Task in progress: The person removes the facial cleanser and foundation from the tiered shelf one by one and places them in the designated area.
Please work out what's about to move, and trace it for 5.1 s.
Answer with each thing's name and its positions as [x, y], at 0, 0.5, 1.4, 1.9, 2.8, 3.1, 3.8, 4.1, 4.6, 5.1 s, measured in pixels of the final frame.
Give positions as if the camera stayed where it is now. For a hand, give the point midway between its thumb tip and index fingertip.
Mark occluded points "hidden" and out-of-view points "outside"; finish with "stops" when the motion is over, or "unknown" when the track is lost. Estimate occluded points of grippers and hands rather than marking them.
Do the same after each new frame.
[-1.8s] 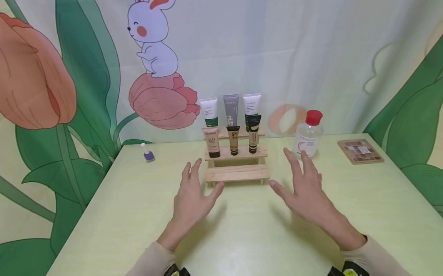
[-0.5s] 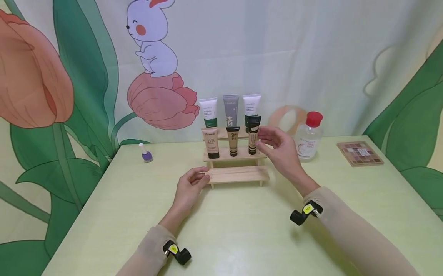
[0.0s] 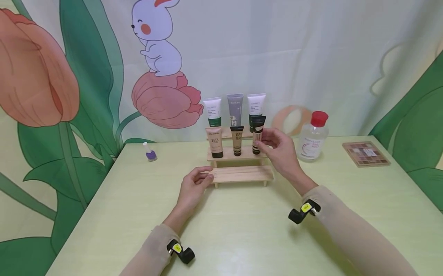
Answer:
black and beige foundation tube: [257, 135] [277, 131] [356, 132] [390, 150] [378, 188] [376, 192] [382, 195] [378, 199] stops
right hand: [254, 138] [272, 134] [340, 138] [368, 152] [361, 182] [359, 183] [370, 179] [375, 168] [328, 149] [276, 138]

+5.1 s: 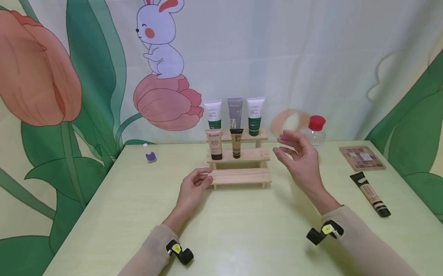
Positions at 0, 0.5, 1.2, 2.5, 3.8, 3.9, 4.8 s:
small tan foundation tube: [236, 143] [236, 143] [237, 143] [280, 140] [343, 176] [342, 181] [332, 190]
right hand: [275, 141] [246, 141] [236, 144] [275, 140] [333, 174] [332, 177] [324, 183]

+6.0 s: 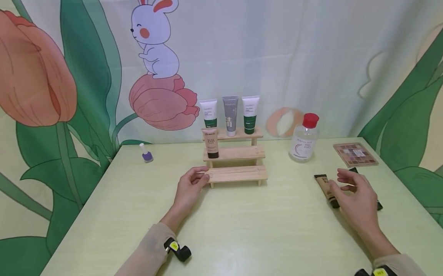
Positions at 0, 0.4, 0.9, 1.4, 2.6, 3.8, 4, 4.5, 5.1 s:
pink BB cream tube: [211, 143] [211, 143] [211, 143] [211, 143] [216, 143] [286, 134] [298, 136] [306, 159] [302, 181]
right hand: [324, 173] [310, 162] [262, 145] [227, 140] [217, 142] [282, 135] [292, 135] [301, 156] [296, 175]

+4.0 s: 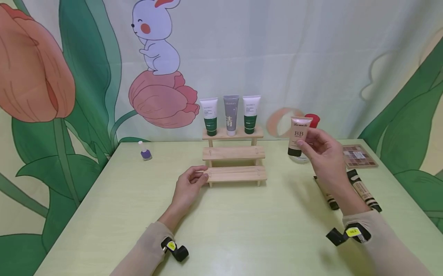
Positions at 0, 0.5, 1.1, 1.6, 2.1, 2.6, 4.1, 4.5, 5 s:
pink BB cream tube: [298, 136] [307, 160] [301, 182] [298, 189] [296, 193] [298, 195] stops
right hand: [293, 136] [301, 157] [296, 176] [293, 180] [292, 184] [295, 183] [252, 115] [249, 116] [254, 115]

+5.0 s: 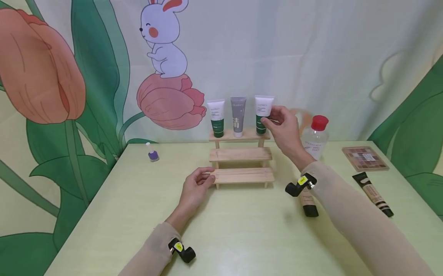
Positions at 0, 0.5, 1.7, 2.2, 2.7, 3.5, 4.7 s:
white and green cleanser tube: [263, 114] [277, 108] [404, 113] [426, 168] [434, 223] [425, 259] [413, 252]
right hand: [261, 117] [273, 111] [388, 117] [405, 164] [412, 210] [403, 238] [422, 224]

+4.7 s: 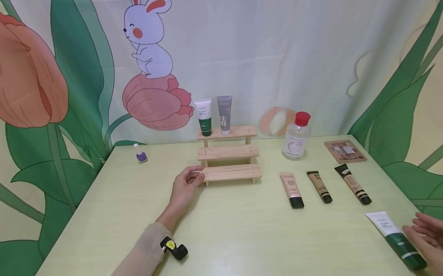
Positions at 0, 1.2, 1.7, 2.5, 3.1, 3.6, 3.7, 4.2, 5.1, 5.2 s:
gray cleanser tube: [224, 115] [224, 115] [224, 115] [225, 115] [232, 114] [260, 112] [271, 113] [317, 124] [352, 189] [353, 196]
right hand: [396, 209] [293, 139] [253, 120] [226, 113] [230, 114] [256, 115] [266, 115] [309, 125] [342, 180] [343, 186]

